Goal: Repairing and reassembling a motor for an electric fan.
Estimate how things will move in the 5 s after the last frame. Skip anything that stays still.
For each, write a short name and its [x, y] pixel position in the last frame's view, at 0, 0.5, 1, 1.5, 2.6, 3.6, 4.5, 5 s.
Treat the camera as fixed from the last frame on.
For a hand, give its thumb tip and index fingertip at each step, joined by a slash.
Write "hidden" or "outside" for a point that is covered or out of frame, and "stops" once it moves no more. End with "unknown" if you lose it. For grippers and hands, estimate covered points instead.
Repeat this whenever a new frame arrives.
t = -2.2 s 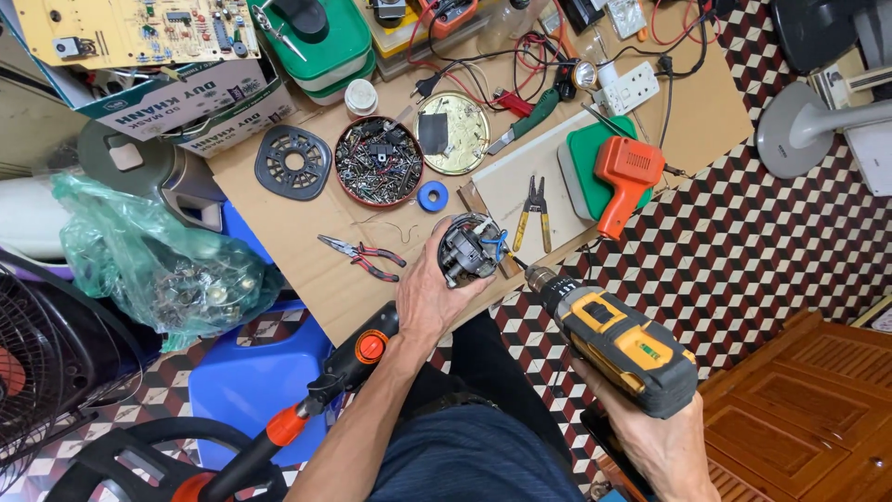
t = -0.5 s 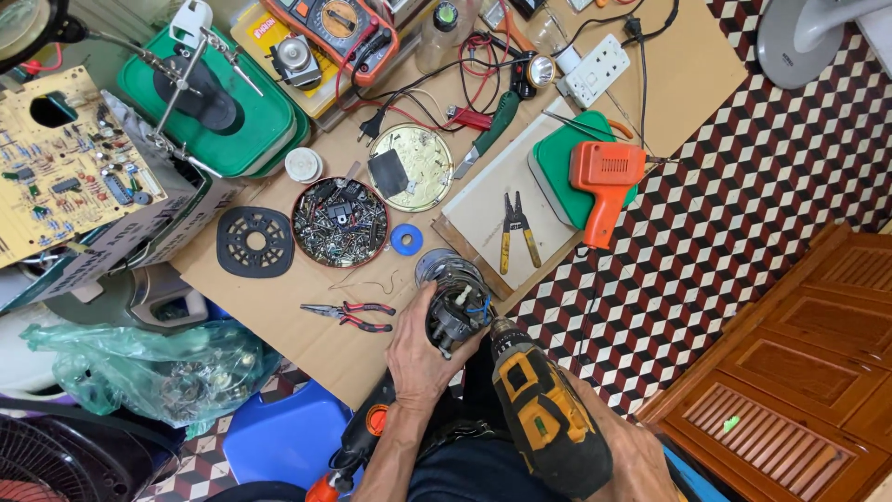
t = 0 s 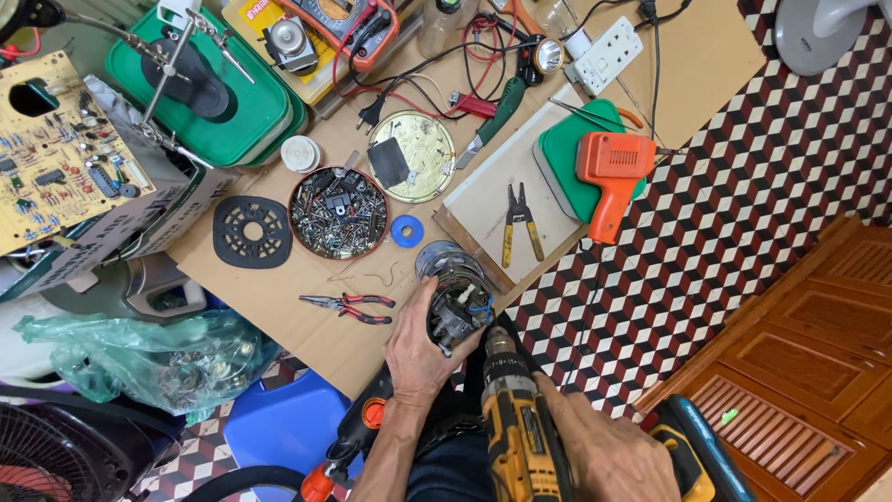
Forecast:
yellow and black cordless drill: [527, 425] [665, 384] [593, 330] [594, 326] [547, 351] [514, 336] [604, 407] [574, 409]
right hand: [555, 431]/[554, 367] [649, 424]/[642, 366] [568, 380]/[568, 333] [572, 374]/[572, 334] [587, 381]/[556, 295] [582, 333]/[498, 280] [591, 454]/[591, 412] [553, 452]/[558, 419]

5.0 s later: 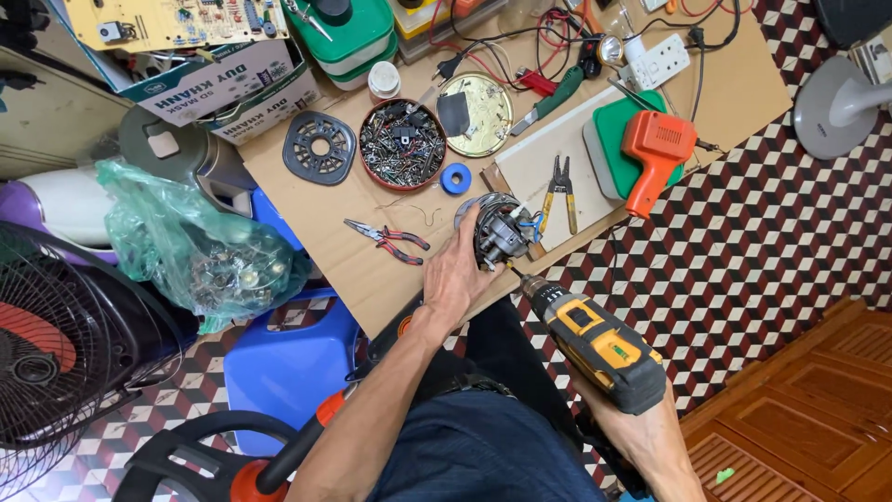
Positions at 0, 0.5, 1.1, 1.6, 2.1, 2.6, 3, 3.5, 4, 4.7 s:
yellow and black cordless drill: [596, 342] [580, 344] [572, 349] [569, 363] [558, 364] [629, 347] [562, 292] [555, 298] [548, 309] [525, 307]
left hand: [503, 267]/[473, 202] [503, 267]/[474, 202] [503, 267]/[473, 206] [502, 266]/[474, 206] [502, 266]/[477, 209] [499, 263]/[463, 209] [499, 271]/[462, 209] [498, 269]/[463, 209] [497, 274]/[464, 208] [480, 263]/[465, 207]
right hand: [572, 378]/[579, 353] [582, 379]/[583, 339] [587, 384]/[589, 331] [570, 393]/[578, 341] [574, 381]/[569, 316] [635, 390]/[625, 336] [546, 333]/[548, 302] [550, 339]/[563, 322] [550, 345]/[559, 300] [585, 313]/[527, 246]

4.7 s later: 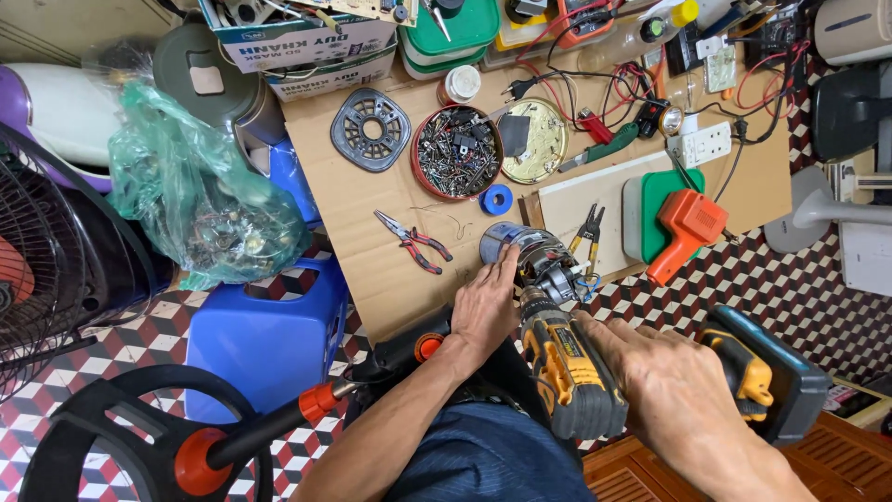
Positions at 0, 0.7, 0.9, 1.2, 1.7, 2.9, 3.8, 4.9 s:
yellow and black cordless drill: [571, 370] [577, 359] [566, 364] [550, 345] [866, 342] [735, 155] stops
black and orange fan stand with motor: [425, 347] [425, 347] [423, 348] [424, 344] [445, 356] [426, 344] [369, 355] [367, 343]
left hand: [509, 300]/[511, 244] [519, 297]/[513, 243] [518, 297]/[512, 244] [507, 289]/[513, 243] [560, 317]/[535, 232] [484, 320]/[436, 318] [250, 433]/[272, 383] [300, 332]/[316, 322]
right hand: [627, 390]/[583, 309] [607, 392]/[590, 305] [595, 393]/[582, 303] [591, 379]/[575, 288] [818, 345]/[832, 329] [747, 170]/[757, 152] [540, 282]/[510, 213] [520, 222]/[532, 281]

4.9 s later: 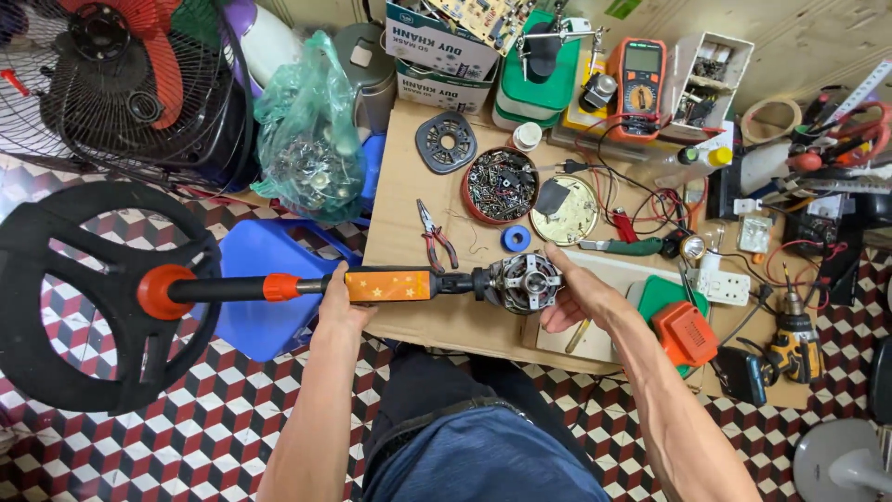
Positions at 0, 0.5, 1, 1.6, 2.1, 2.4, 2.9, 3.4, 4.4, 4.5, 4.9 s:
black and orange fan stand with motor: [389, 286] [414, 282] [445, 296] [443, 285] [424, 285] [431, 282] [432, 271] [435, 270] [447, 264] [454, 261] [454, 261]
left hand: [344, 262]/[358, 264] [368, 259]/[381, 259] [397, 274]/[408, 276] [395, 264]/[410, 269] [524, 314]/[515, 243] [518, 298]/[532, 255] [527, 285]/[540, 253] [529, 285]/[543, 238] [440, 283]/[435, 229] [439, 257]/[429, 210] [450, 138]/[429, 104]
right hand: [553, 243]/[542, 305] [588, 242]/[580, 303] [611, 257]/[597, 315] [617, 255]/[593, 307] [608, 252]/[586, 290] [535, 319]/[537, 311] [492, 293]/[513, 275] [521, 309]/[537, 296] [549, 317]/[583, 302] [540, 316]/[571, 304] [508, 332]/[535, 325]

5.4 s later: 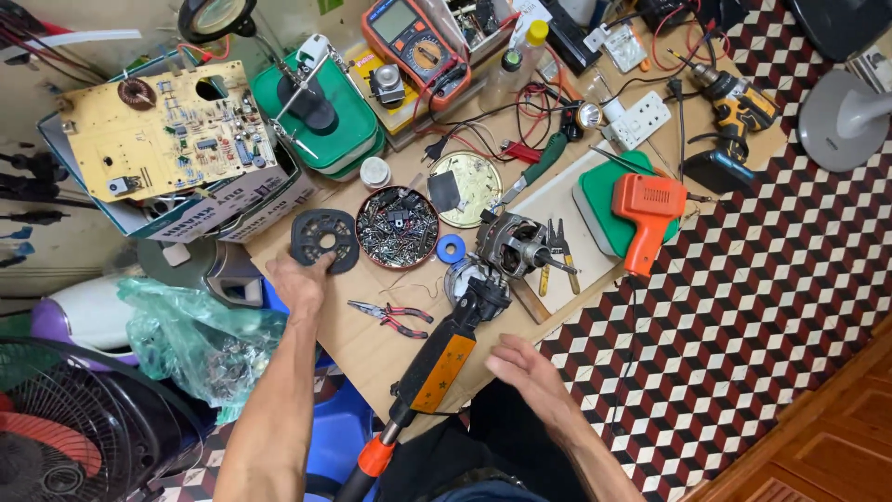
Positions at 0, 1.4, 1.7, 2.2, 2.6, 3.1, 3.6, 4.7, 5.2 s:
black and orange fan stand with motor: [439, 370] [430, 353] stops
black perforated plastic motor cover: [325, 240] [485, 258] [501, 258] [513, 268] [503, 287] [503, 228] [499, 227] stops
left hand: [337, 262]/[284, 244] [442, 289]/[457, 283] [446, 284]/[471, 282] [460, 288]/[485, 291] [466, 302]/[482, 307] [482, 236]/[471, 211] [478, 226]/[470, 214] [478, 224]/[472, 205] [476, 216]/[471, 204]
right hand: [495, 362]/[500, 345] [428, 352]/[435, 335] [487, 338]/[490, 322] [627, 295]/[598, 276] [551, 314]/[541, 302] [541, 241]/[549, 217] [534, 240]/[549, 212] [527, 233]/[526, 219] [528, 228]/[523, 218]

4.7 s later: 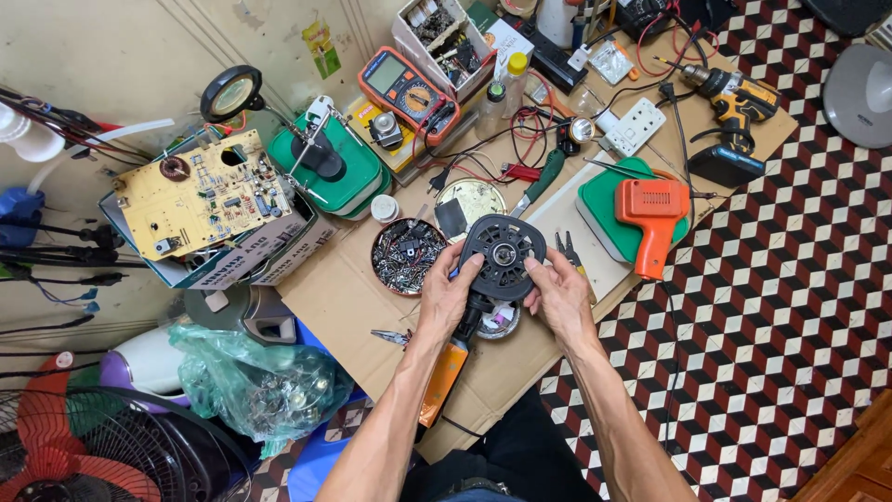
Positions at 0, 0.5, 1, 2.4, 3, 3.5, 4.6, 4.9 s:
dark grey sandpaper square: [450, 218] [450, 218] [450, 218] [460, 205] [473, 219] [473, 219] hidden hidden
small metal screw: hidden hidden hidden hidden hidden hidden [511, 149] [510, 182]
left hand: [479, 258]/[474, 239] [478, 251]/[474, 239] [474, 249]/[472, 238] [463, 221]/[458, 206] [447, 199]/[447, 191] [446, 202]/[449, 202] [495, 154]/[502, 136] [493, 189]/[497, 172]
right hand: [528, 263]/[528, 248] [528, 259]/[524, 247] [526, 258]/[522, 248] [464, 166]/[461, 161] [512, 169]/[512, 165] [501, 193]/[504, 192] [527, 155]/[516, 160] [529, 180]/[516, 185]

